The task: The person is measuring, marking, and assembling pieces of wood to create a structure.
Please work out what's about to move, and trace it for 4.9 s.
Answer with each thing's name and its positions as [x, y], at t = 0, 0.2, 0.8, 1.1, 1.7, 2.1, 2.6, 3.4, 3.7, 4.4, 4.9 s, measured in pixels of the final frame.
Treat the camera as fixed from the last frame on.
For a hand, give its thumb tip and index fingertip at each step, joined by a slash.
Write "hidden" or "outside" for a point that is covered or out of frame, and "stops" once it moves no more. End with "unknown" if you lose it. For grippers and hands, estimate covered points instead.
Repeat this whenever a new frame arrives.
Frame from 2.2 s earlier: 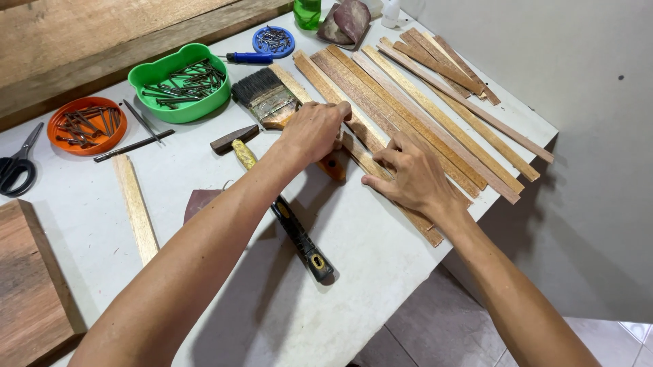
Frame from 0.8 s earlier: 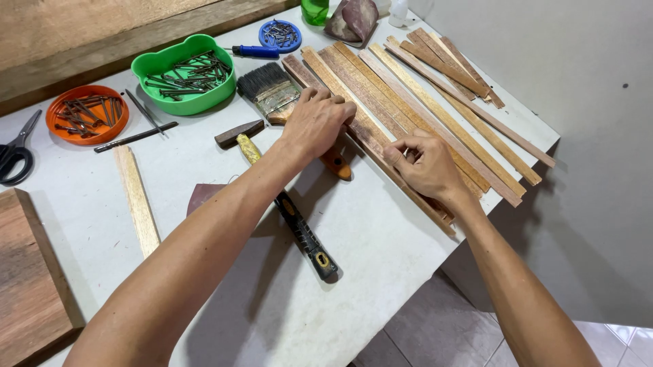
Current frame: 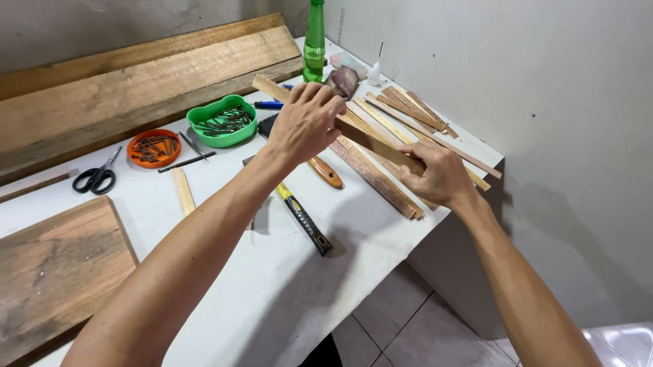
long reddish-brown wood strip: [345, 126] [320, 131] [108, 208] outside outside outside outside [1, 289] outside outside outside
short pale wood strip: [26, 190] [26, 190] [26, 190] [26, 190] [26, 190] [26, 190] [26, 190] [26, 190] [26, 190] [12, 205] [18, 204]
left hand: [337, 128]/[338, 112] [319, 136]/[310, 129] [102, 210]/[86, 203] outside outside [19, 315]/outside [26, 330]/outside [54, 328]/[2, 296] [37, 336]/[11, 307] outside outside
right hand: [405, 168]/[402, 150] [390, 166]/[391, 154] [216, 199]/[203, 181] [101, 242]/[75, 227] [44, 318]/[8, 269] [65, 299]/[60, 266] [68, 286]/[71, 261] [83, 282]/[92, 251] [77, 273]/[81, 247] [46, 206]/[45, 190] [39, 199]/[37, 191]

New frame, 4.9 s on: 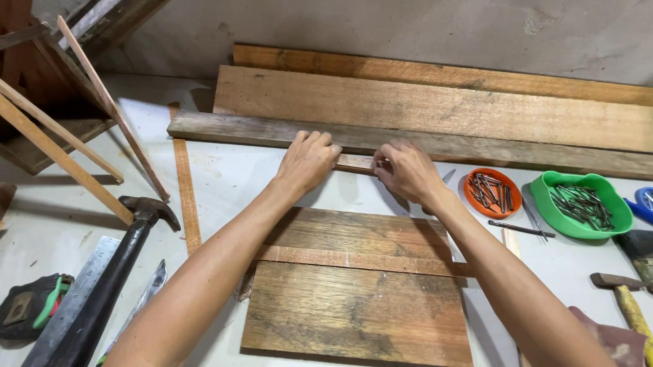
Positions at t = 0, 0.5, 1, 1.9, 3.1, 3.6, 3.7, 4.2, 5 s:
long reddish-brown wood strip: [349, 260] [349, 260] [349, 260] [349, 260] [336, 254] [339, 252] [340, 255] [347, 256] [347, 256]
short pale wood strip: [355, 163] [372, 157] [373, 202] [251, 239] [272, 304] [261, 293] [264, 294] [276, 288] [276, 291]
left hand: [333, 156]/[331, 158] [355, 186]/[349, 173] [342, 271]/[346, 252] [174, 362]/[210, 328] [253, 315]/[257, 289] [246, 287]/[250, 237] [251, 285]/[256, 238] [264, 276]/[265, 233] [276, 269]/[274, 232]
right hand: [378, 171]/[381, 163] [413, 187]/[410, 177] [440, 266]/[440, 248] [269, 250]/[267, 217] [310, 267]/[311, 256] [287, 250]/[290, 244] [289, 252]/[291, 247] [289, 259]/[281, 243] [290, 253]/[288, 237]

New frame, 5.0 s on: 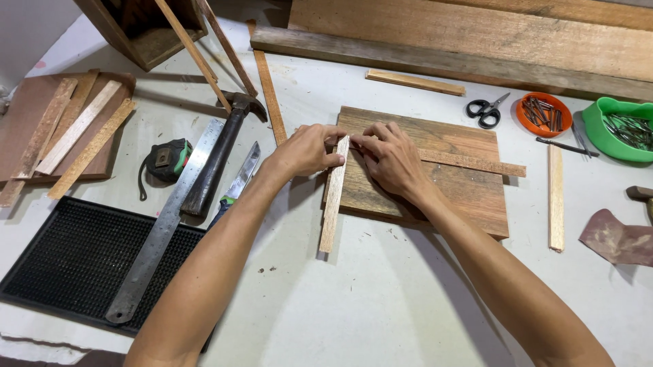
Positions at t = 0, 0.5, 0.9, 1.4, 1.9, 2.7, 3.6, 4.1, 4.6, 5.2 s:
short pale wood strip: [334, 193] [332, 191] [334, 188] [313, 168] stops
left hand: [344, 163]/[341, 134] [340, 160]/[343, 145] [339, 154]/[333, 154] [459, 193]/[448, 178] outside outside outside outside outside outside
right hand: [356, 152]/[354, 140] [351, 154]/[353, 138] [368, 153]/[375, 148] [508, 200]/[513, 193] outside outside outside outside outside outside

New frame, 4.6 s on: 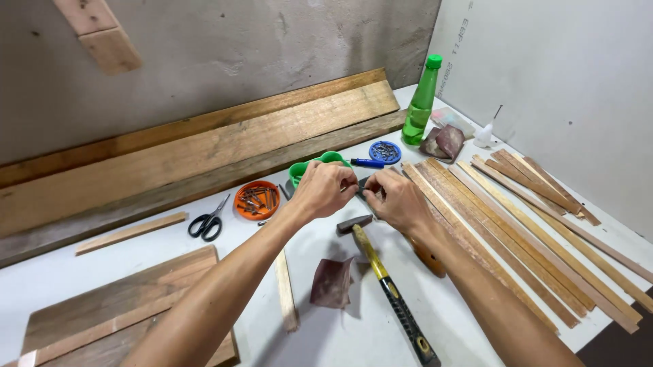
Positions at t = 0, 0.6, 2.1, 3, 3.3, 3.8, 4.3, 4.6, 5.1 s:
short pale wood strip: [26, 361] [26, 361] outside outside stops
small metal nail: [360, 187] [279, 260] outside outside outside outside outside stops
left hand: [355, 190]/[353, 187] [277, 268]/[281, 261] outside outside outside outside outside outside [225, 353]/[213, 342]
right hand: [365, 194]/[372, 187] [284, 261]/[286, 258] outside [3, 364]/[11, 357] [4, 364]/[11, 357] [5, 365]/[10, 360] [24, 353]/[1, 344] [82, 349]/[69, 333] [292, 334]/[280, 308]

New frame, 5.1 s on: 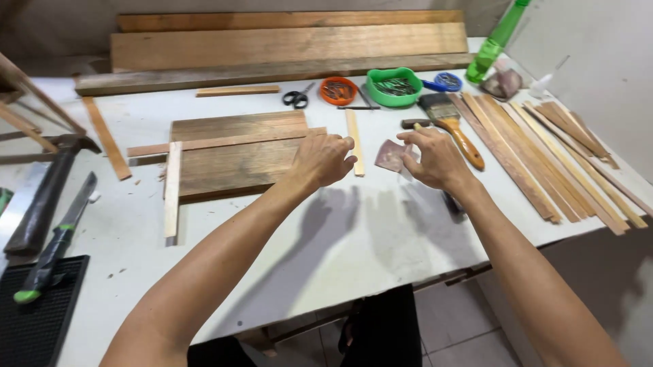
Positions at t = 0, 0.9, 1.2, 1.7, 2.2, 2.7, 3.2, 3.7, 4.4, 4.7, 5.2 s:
hammer with yellow and black handle: [437, 168] [433, 181] [432, 183] [445, 168] [403, 168] [287, 190] [224, 186] [137, 170] [111, 174] [118, 165] [120, 163]
left hand: [355, 159]/[345, 152] [417, 119]/[418, 117] [414, 120]/[410, 122] [440, 101]/[425, 103] [400, 94]/[425, 126] [333, 140]/[328, 152] [245, 185]/[244, 180] [160, 153]/[160, 146] [145, 151]/[145, 147] [156, 145]/[155, 132] [156, 149]/[164, 132]
right hand: [406, 155]/[400, 138] [444, 129]/[442, 119] [429, 135]/[434, 127] [442, 118]/[450, 111] [413, 113]/[416, 105] [344, 144]/[351, 118] [262, 164]/[260, 153] [201, 127]/[194, 119] [190, 148]/[194, 148] stops

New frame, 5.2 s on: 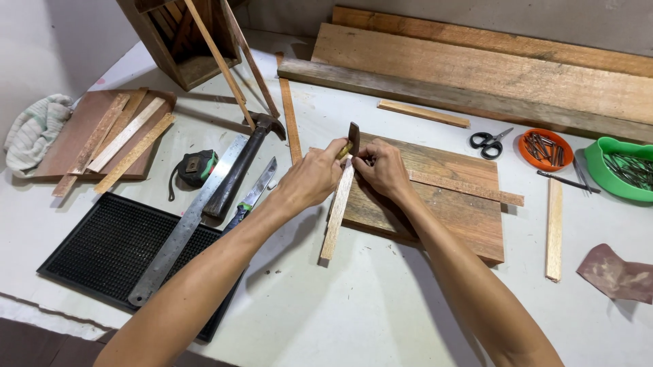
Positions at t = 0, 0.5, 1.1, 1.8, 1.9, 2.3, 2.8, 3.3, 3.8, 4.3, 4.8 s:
hammer with yellow and black handle: [308, 181] [290, 188] [300, 188] [266, 222] [268, 221] [282, 200] [282, 200] [282, 200] [282, 200] [282, 200] [263, 211]
left hand: [333, 162]/[343, 144] [320, 162]/[325, 138] [328, 166]/[332, 144] [291, 197]/[290, 186] [298, 192]/[293, 181] [348, 181]/[340, 171] [347, 180]/[339, 173] [349, 181]/[339, 179] [348, 179]/[342, 174] [346, 182]/[343, 174] [307, 184]/[303, 168]
right hand: [356, 159]/[358, 161] [345, 176]/[357, 155] [346, 175]/[356, 155] [348, 175]/[357, 156] [353, 172]/[356, 156] [360, 166]/[357, 157] [359, 166]/[356, 157] [358, 166]/[355, 157] [359, 166]/[354, 157] [354, 165]/[354, 162] [356, 161]/[357, 163]

